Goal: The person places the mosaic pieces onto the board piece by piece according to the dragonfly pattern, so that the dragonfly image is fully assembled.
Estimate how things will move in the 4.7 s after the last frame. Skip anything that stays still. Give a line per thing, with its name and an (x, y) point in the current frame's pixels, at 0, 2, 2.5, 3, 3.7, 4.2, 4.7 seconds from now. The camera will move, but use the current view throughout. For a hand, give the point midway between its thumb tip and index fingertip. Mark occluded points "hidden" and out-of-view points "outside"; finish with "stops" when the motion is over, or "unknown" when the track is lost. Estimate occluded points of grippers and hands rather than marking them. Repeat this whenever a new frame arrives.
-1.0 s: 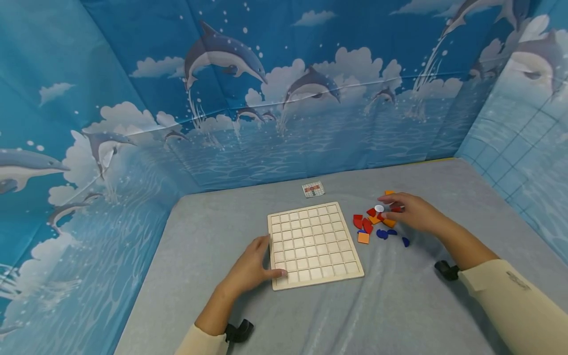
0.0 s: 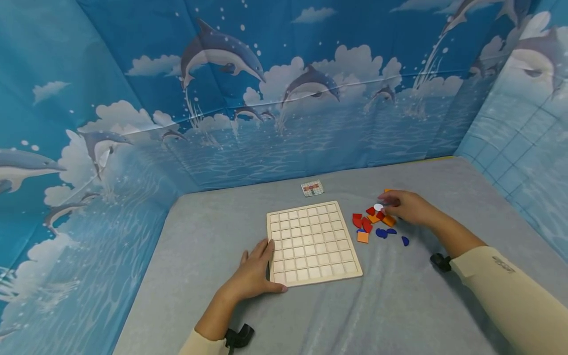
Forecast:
white round eye piece: (378, 206) (381, 208) (373, 202) (360, 201) (340, 205) (329, 208) (316, 209)
right hand: (389, 205) (387, 210) (379, 203) (367, 201) (347, 203) (336, 205) (325, 207)

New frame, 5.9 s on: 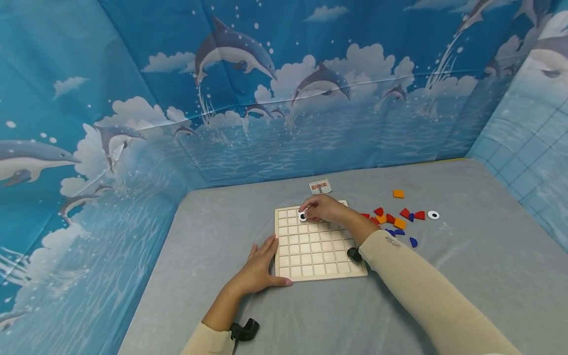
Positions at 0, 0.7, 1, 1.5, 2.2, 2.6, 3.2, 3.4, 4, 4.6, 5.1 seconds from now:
right hand: (311, 212) (310, 218) (310, 219) (311, 210) (333, 185) (353, 178) (389, 176) (401, 177) (427, 186) (440, 201) (442, 209)

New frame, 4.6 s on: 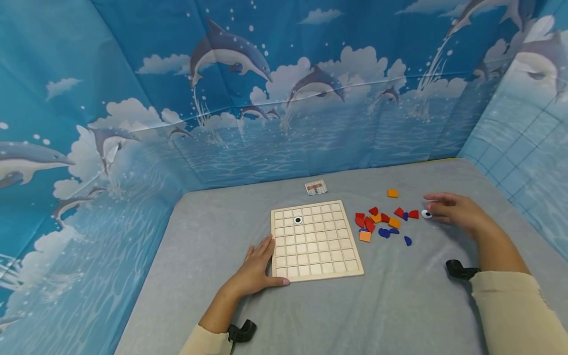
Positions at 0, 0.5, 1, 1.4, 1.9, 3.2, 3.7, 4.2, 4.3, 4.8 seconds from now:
white round eye piece: (427, 214) (427, 214) (427, 215) (427, 214) (427, 214) (399, 195) (373, 196) (355, 198) (352, 199) (339, 201)
right hand: (433, 200) (435, 208) (433, 214) (433, 215) (432, 212) (403, 194) (380, 196) (362, 197) (359, 197) (346, 201)

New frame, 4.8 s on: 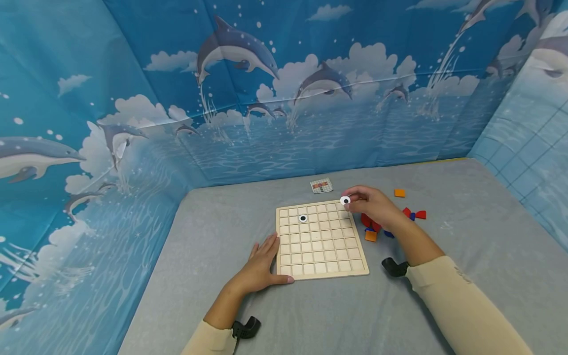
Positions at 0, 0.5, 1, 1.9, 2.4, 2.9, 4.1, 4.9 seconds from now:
white round eye piece: (345, 200) (334, 205) (326, 206) (315, 213) stops
right hand: (352, 200) (341, 203) (334, 205) (323, 210) (322, 214) (321, 216) (331, 197) (352, 194)

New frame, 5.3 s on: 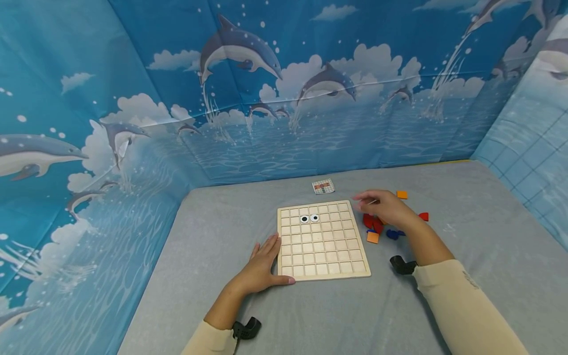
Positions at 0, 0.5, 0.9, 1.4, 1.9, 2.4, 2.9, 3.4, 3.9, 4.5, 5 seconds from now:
red quarter-circle piece: (368, 223) (368, 223) (368, 222) (368, 222) (366, 223) (366, 222) (364, 220) (353, 219) (339, 224) (323, 225) (313, 224)
right hand: (364, 202) (370, 212) (374, 217) (375, 222) (375, 224) (374, 223) (372, 219) (361, 217) (348, 222) (333, 222) (323, 221)

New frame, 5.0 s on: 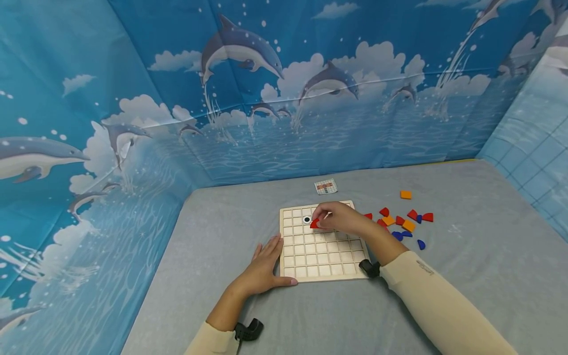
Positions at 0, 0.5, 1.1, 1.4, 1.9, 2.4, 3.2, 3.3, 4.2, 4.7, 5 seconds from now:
right hand: (325, 222) (321, 224) (318, 227) (318, 227) (317, 228) (317, 228) (320, 222) (321, 220) (350, 200) (366, 204) (374, 209)

